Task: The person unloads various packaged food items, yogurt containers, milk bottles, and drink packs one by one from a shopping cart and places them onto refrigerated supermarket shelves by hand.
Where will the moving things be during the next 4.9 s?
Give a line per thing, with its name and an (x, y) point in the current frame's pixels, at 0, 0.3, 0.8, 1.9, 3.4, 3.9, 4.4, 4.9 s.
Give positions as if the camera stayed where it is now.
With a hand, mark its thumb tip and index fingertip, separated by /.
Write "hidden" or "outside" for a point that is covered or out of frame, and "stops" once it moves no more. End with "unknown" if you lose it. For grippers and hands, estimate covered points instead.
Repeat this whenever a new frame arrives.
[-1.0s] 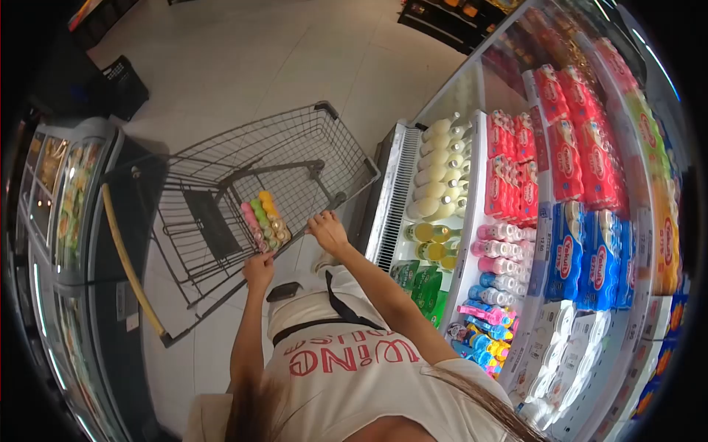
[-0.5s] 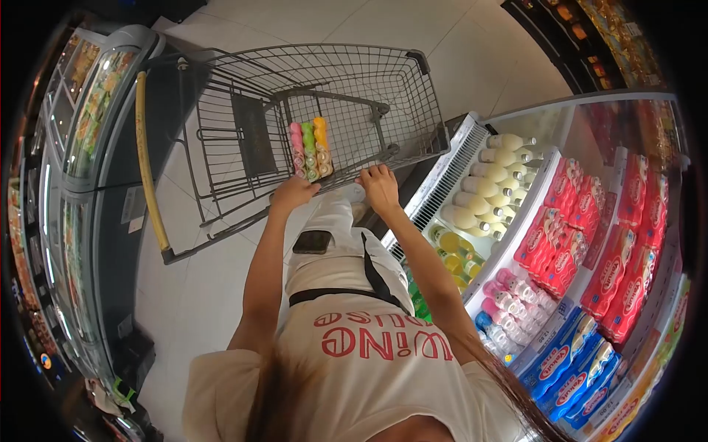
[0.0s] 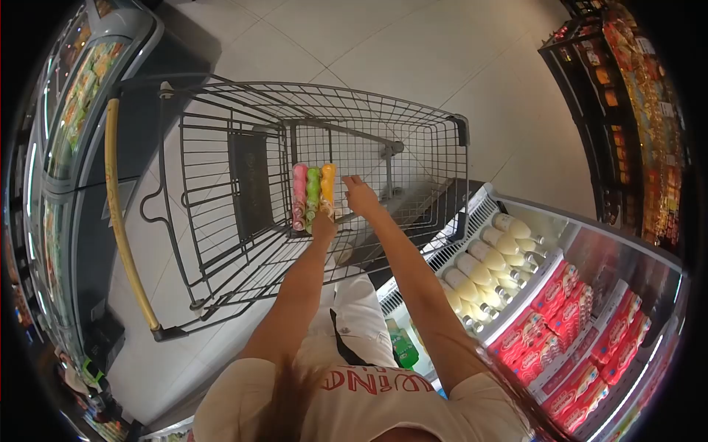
yellow Yakult multipack: (327, 188) (327, 191) (342, 205) (540, 368) hidden hidden hidden hidden
left hand: (334, 222)/(319, 207) (328, 210)/(317, 205) (329, 204)/(323, 193) (561, 410)/(579, 386) unknown
right hand: (348, 195)/(343, 177) (329, 173)/(318, 161) (365, 187)/(362, 181) outside unknown

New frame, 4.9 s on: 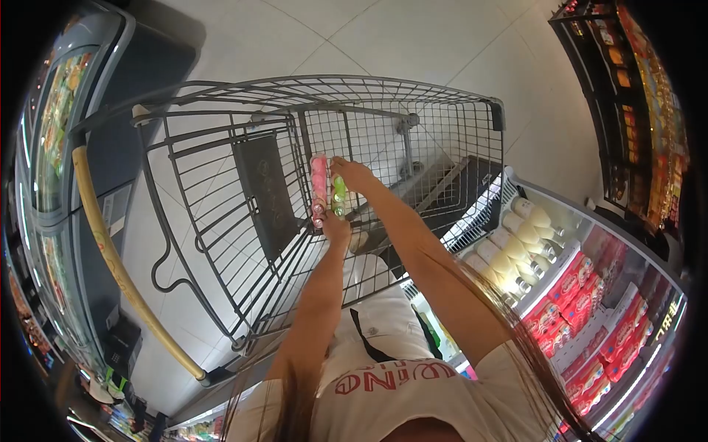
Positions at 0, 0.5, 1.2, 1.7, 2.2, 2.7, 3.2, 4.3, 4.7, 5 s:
green Yakult multipack: (340, 194) (368, 199) (537, 342) (574, 425) hidden hidden hidden hidden hidden hidden
left hand: (344, 220)/(331, 211) (347, 219)/(346, 216) (514, 329)/(518, 300) (601, 404)/(609, 388) unknown
right hand: (344, 179)/(331, 168) (377, 162)/(382, 149) (555, 353)/(548, 340) outside/(556, 439) unknown

